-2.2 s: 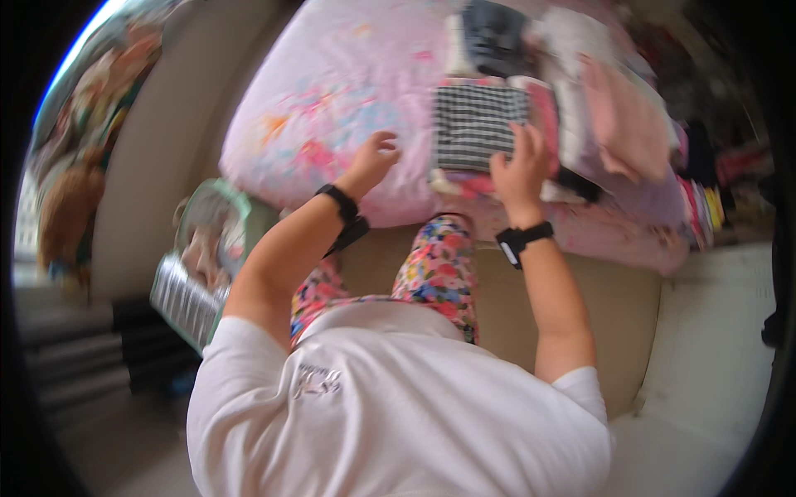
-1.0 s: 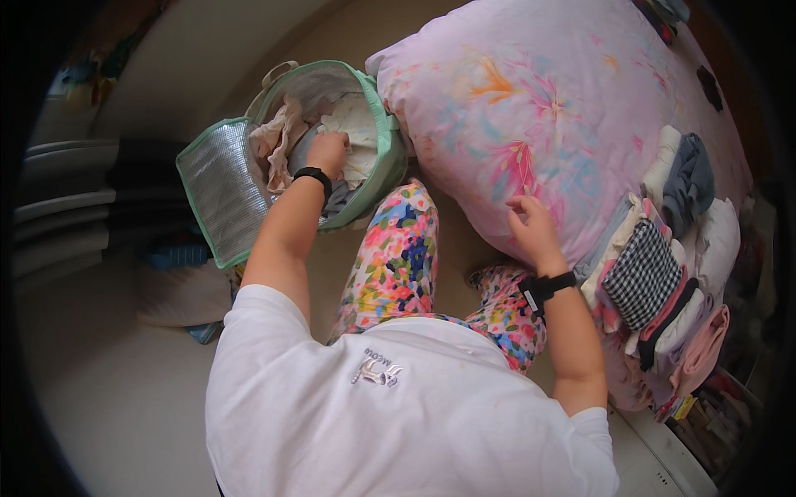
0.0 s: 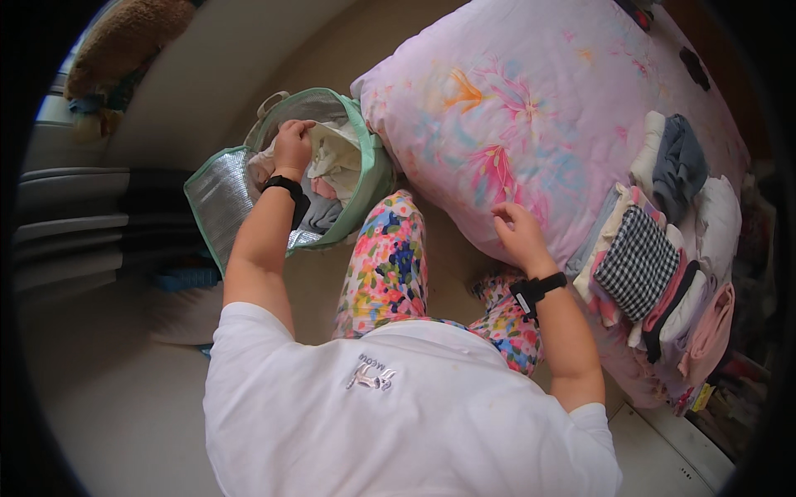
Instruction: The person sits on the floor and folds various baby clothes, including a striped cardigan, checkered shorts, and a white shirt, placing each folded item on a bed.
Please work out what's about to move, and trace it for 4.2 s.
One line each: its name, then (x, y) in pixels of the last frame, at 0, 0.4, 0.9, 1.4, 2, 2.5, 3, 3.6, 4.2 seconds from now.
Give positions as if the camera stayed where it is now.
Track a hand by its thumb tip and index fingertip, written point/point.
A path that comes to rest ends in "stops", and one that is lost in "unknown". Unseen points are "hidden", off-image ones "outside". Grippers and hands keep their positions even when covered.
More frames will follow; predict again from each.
white baby shirt with yellow print: (331, 152) (357, 197) (532, 341) (507, 446) (484, 341) (554, 362) (547, 323) (563, 290) (557, 171)
left hand: (305, 128)/(313, 124) (350, 56)/(380, 45) (561, 153)/(614, 180) (605, 357)/(611, 379) (478, 227)/(503, 255) (573, 287)/(650, 239) (589, 272)/(629, 242) (497, 175)/(497, 141) (508, 49)/(494, 27)
right hand: (497, 220)/(495, 212) (500, 234)/(503, 215) (544, 242)/(604, 224) (524, 237)/(577, 200) (571, 235)/(575, 220) (600, 275)/(621, 257) (536, 280)/(539, 251) (641, 265)/(636, 271) (631, 158)/(654, 146)

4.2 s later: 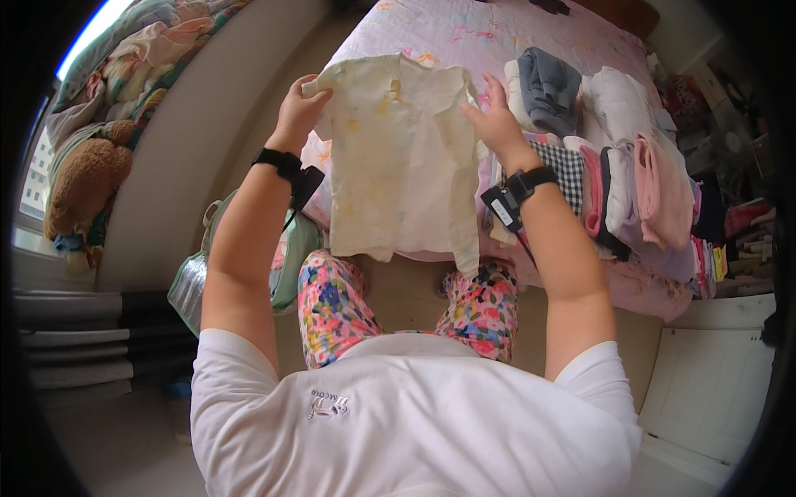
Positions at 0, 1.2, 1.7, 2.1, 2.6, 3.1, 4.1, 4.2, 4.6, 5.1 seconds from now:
white baby shirt with yellow print: (400, 155) (410, 174) (409, 170) (412, 176) (412, 180) (405, 182) (402, 175) (403, 176) (396, 182) (405, 176)
left hand: (330, 93)/(320, 83) (416, 211)/(411, 218) (442, 217)/(436, 218) (428, 212)/(426, 211) (356, 173)/(338, 172) (341, 171)/(339, 177) (450, 227)/(447, 222) (435, 243)/(434, 240) (375, 249)/(372, 249) (401, 165)/(396, 168)
right hand: (466, 106)/(484, 82) (449, 220)/(453, 217) (450, 208)/(450, 205) (459, 219)/(471, 211) (450, 210)/(450, 208) (440, 156)/(432, 149) (447, 136)/(448, 131) (444, 131)/(443, 125) (410, 142)/(411, 138) (413, 147)/(417, 147)

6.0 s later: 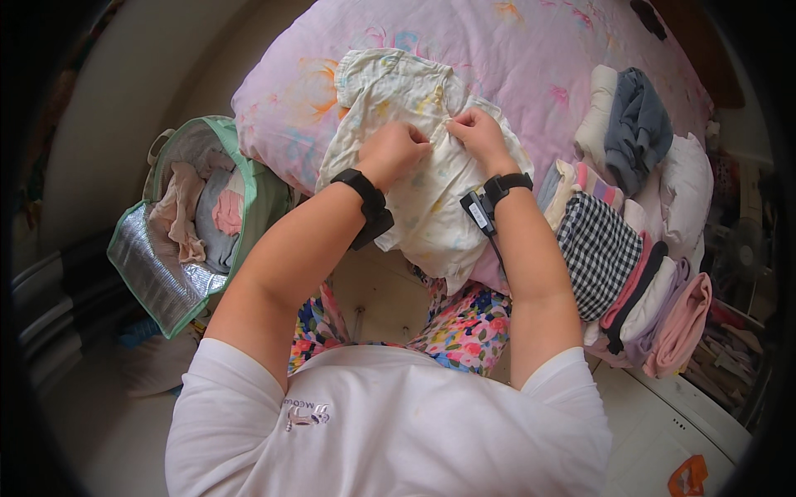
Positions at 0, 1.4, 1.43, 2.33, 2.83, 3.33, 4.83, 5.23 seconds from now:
left hand: (427, 149)/(422, 148) (421, 149)/(418, 146) (421, 149)/(418, 147) (424, 148)/(417, 145) (426, 145)/(420, 142) (431, 152)/(421, 146) (410, 174)/(401, 170) (410, 173)/(402, 168)

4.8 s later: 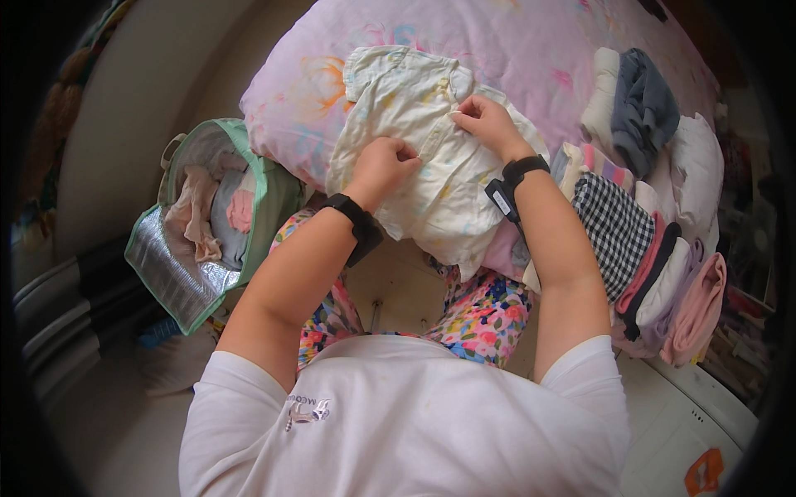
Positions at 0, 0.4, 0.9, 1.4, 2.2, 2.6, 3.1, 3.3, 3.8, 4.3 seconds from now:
white baby shirt with yellow print: (433, 149) (432, 152) (433, 152) (434, 153) (421, 157) (426, 153) (441, 164) (439, 168) (443, 147) (439, 150)
left hand: (417, 164)/(409, 161) (418, 162)/(409, 158) (419, 156)/(410, 153) (420, 155)/(410, 149) (321, 177)/(319, 172) (327, 181)/(317, 164) (354, 181)/(348, 174) (347, 179)/(339, 167) (423, 169)/(402, 160) (417, 173)/(407, 165)
right hand: (452, 116)/(457, 114) (455, 110)/(461, 109) (459, 109)/(473, 109) (466, 120)/(484, 105) (487, 210)/(490, 216) (478, 223)/(476, 230) (482, 254)/(488, 251) (465, 240)/(477, 238) (428, 174)/(445, 173) (426, 183)/(430, 179)

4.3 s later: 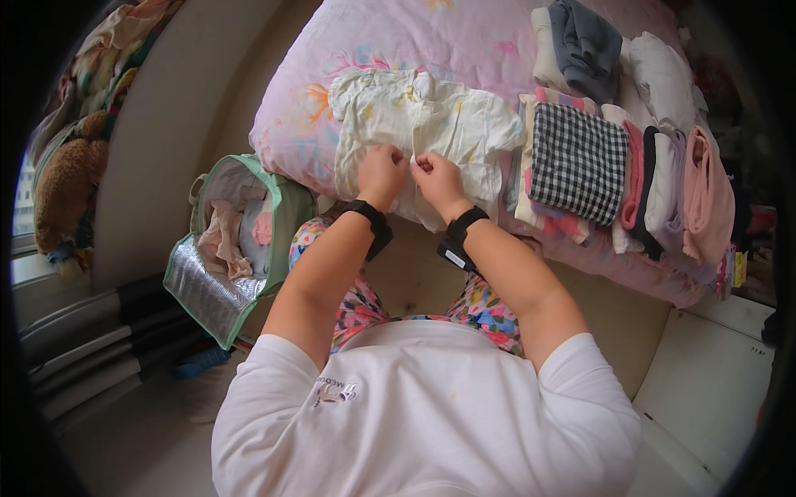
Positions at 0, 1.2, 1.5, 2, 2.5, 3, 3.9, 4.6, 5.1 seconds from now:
left hand: (405, 161)/(396, 157) (404, 164)/(396, 161) (405, 165)/(398, 161) (404, 166)/(399, 161) (399, 173)/(394, 164) (399, 187)/(386, 184) (404, 190)/(398, 185) stops
right hand: (413, 166)/(417, 163) (411, 165)/(411, 161) (412, 165)/(412, 163) (413, 165)/(412, 164) (406, 173)/(414, 167) (409, 189)/(416, 186) (408, 186)/(408, 186) (410, 181)/(409, 180) (411, 187)/(415, 178)

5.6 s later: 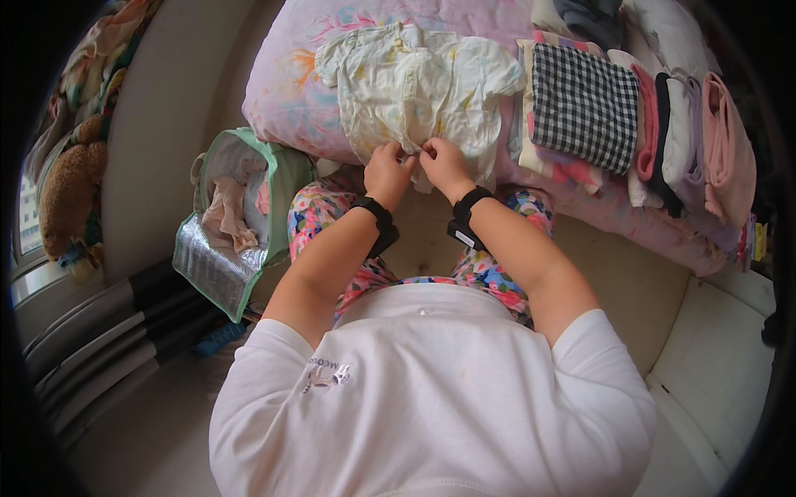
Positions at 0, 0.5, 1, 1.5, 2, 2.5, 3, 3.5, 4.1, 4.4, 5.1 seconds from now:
white baby shirt with yellow print: (414, 97) (416, 104) (416, 103) (416, 103) (416, 102) (418, 103) (421, 109) stops
left hand: (414, 159)/(399, 155) (407, 175)/(399, 168) (411, 173)/(401, 169) (412, 166)/(406, 166) (415, 164)/(410, 162) (416, 172)/(406, 169) (418, 180)/(412, 183) (416, 194)/(414, 191) (426, 175)/(398, 161) (420, 165)/(407, 159) (411, 166)/(412, 158)
right hand: (419, 153)/(425, 151) (412, 168)/(416, 161) (414, 165)/(419, 159) (418, 158)/(423, 154) (422, 158)/(425, 156) (410, 181)/(424, 169) (422, 179)/(421, 175) (427, 182)/(430, 177) (428, 173)/(428, 170) (431, 168)/(430, 162) (420, 167)/(422, 163)

